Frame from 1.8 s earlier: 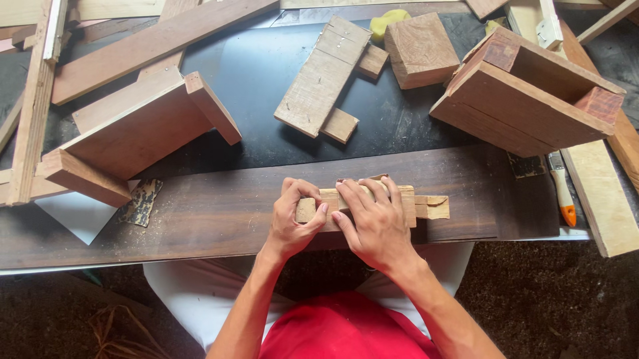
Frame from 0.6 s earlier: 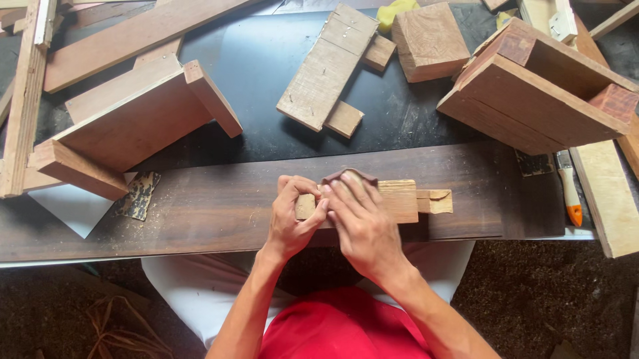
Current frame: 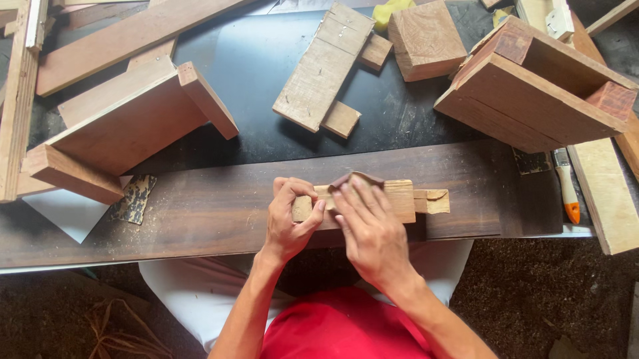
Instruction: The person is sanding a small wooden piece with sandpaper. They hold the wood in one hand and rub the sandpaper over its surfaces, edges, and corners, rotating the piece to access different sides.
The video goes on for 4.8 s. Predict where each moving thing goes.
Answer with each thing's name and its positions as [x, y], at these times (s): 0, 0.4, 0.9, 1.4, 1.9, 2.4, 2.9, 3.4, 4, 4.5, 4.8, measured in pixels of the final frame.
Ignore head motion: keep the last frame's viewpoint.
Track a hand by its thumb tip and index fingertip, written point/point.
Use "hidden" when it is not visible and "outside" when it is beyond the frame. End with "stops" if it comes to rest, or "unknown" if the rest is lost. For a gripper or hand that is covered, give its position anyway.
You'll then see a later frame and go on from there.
folded piece of sandpaper: [355, 184] [349, 183] [354, 188] [358, 190] [360, 190] [376, 188] [371, 190] [352, 205] [377, 181] [371, 180] [336, 181]
right hand: [341, 216]/[336, 193] [335, 215]/[332, 190] [338, 219]/[334, 197] [344, 219]/[339, 196] [347, 215]/[341, 193] [360, 214]/[357, 191] [361, 216]/[352, 197] [344, 235]/[330, 212] [356, 203]/[363, 172] [354, 205]/[352, 177] [322, 219]/[318, 192]

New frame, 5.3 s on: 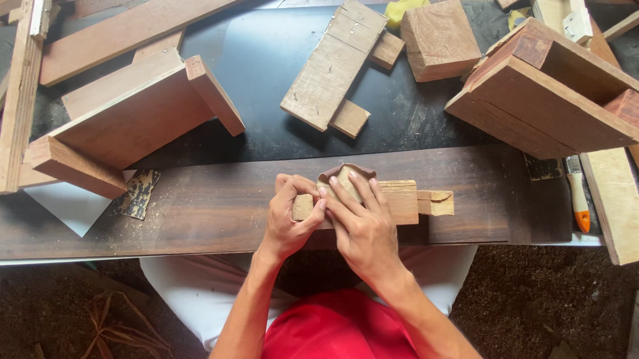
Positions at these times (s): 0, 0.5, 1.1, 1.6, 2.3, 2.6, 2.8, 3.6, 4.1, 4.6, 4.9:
small wooden piece with two end blocks: [373, 204] [375, 208] [372, 209] [372, 207] [370, 191] [371, 192] [369, 188] [367, 190] [367, 178] [371, 183] [364, 187]
folded piece of sandpaper: [345, 181] [351, 181] [359, 181] [384, 184] [365, 184] [356, 185] [357, 206] [410, 218] [414, 208] [320, 222] [393, 162]
left hand: [324, 200]/[315, 195] [325, 203]/[317, 197] [322, 202]/[315, 196] [322, 201]/[315, 195] [323, 203]/[311, 193] [324, 202]/[311, 194] [324, 202]/[310, 194] [324, 214]/[296, 187] [339, 222]/[316, 178] [334, 219]/[330, 195] [338, 218]/[333, 191]
right hand: [331, 212]/[324, 188] [334, 209]/[326, 185] [343, 209]/[332, 182] [365, 209]/[360, 185] [355, 209]/[358, 183] [350, 208]/[338, 185] [362, 223]/[346, 197] [407, 222]/[405, 201] [414, 214]/[416, 192] [329, 242]/[313, 210] [388, 181]/[389, 151]

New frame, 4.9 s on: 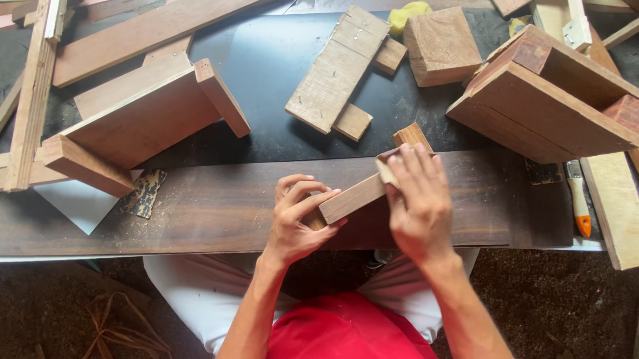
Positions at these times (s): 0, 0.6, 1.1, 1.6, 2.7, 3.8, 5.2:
small wooden piece with two end blocks: [366, 190] [376, 192] [378, 211] [372, 215] [371, 206] [372, 204] [382, 201]
folded piece of sandpaper: [395, 167] [371, 187] [380, 205] [405, 214] [463, 230] [389, 204] [319, 228]
left hand: [340, 221]/[336, 193] [341, 228]/[342, 195] [331, 236]/[340, 203] [327, 237]/[336, 205] [332, 227]/[331, 187] [335, 259]/[334, 186] [337, 240]/[340, 185]
right hand: [390, 185]/[391, 156] [367, 205]/[368, 179] [374, 224]/[377, 194] [400, 235]/[405, 204] [457, 243]/[456, 216] [385, 222]/[386, 193] [320, 250]/[311, 215]

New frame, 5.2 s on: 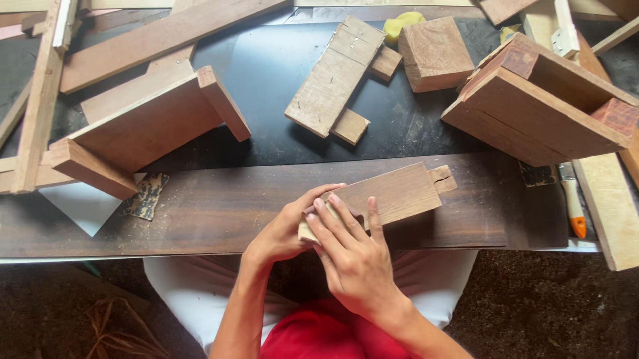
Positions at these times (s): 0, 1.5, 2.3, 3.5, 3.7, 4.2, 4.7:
folded piece of sandpaper: [319, 225] [326, 228] [375, 197] [354, 223] [410, 180] [341, 200] [356, 222]
left hand: [338, 238]/[340, 185] [340, 239]/[340, 186] [321, 216]/[340, 188] [321, 208]/[339, 190] [326, 212]/[340, 190] [337, 245]/[339, 192] [341, 249]/[342, 190]
right hand: [321, 247]/[312, 213] [332, 248]/[317, 220] [376, 211]/[368, 189] [355, 241]/[347, 211] [400, 202]/[409, 172] [333, 235]/[330, 197] [333, 259]/[339, 225]

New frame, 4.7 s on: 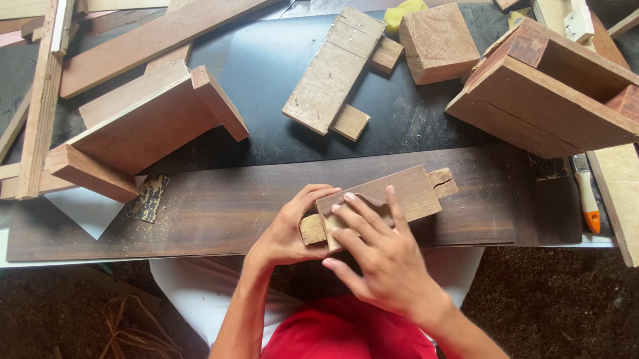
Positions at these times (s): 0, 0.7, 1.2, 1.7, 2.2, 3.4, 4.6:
small wooden piece with two end blocks: [378, 205] [378, 205] [376, 204] [376, 203] [378, 206] [367, 192] [366, 189]
folded piece of sandpaper: [350, 223] [340, 216] [346, 218] [346, 218] [354, 243] [423, 169] [319, 223]
left hand: [338, 251]/[336, 191] [331, 250]/[335, 191] [331, 248]/[335, 191] [333, 247]/[334, 189] [331, 253]/[336, 193] [306, 186]/[323, 171] [304, 183]/[326, 186]
right hand: [328, 263]/[333, 228] [323, 263]/[324, 205] [336, 259]/[324, 212] [320, 272]/[325, 211] [344, 272]/[329, 240] [399, 185]/[401, 160] [320, 240]/[313, 216]

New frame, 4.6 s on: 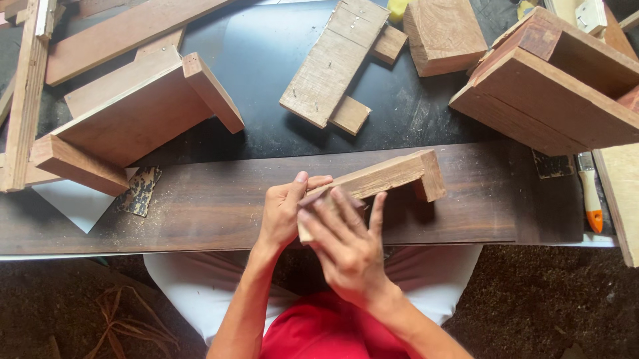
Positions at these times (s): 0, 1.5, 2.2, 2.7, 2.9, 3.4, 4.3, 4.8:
small wooden piece with two end blocks: [369, 182] [370, 178] [370, 182] [370, 184] [370, 188] [357, 181] [349, 172] [355, 178]
folded piece of sandpaper: [319, 215] [373, 165] [338, 235] [307, 229] [326, 246] [482, 183] [427, 175] [416, 184]
left hand: [304, 174]/[328, 177] [304, 171]/[328, 179] [277, 182]/[329, 176] [281, 179]/[327, 183] [290, 176]/[327, 180] [284, 193]/[301, 172] [277, 179]/[276, 152] [340, 192]/[320, 171]
right hand: [320, 234]/[313, 209] [358, 189]/[353, 163] [333, 255]/[329, 233] [312, 251]/[297, 222] [332, 266]/[314, 240] [484, 197]/[484, 175] [422, 193]/[427, 169] [416, 198]/[417, 177]

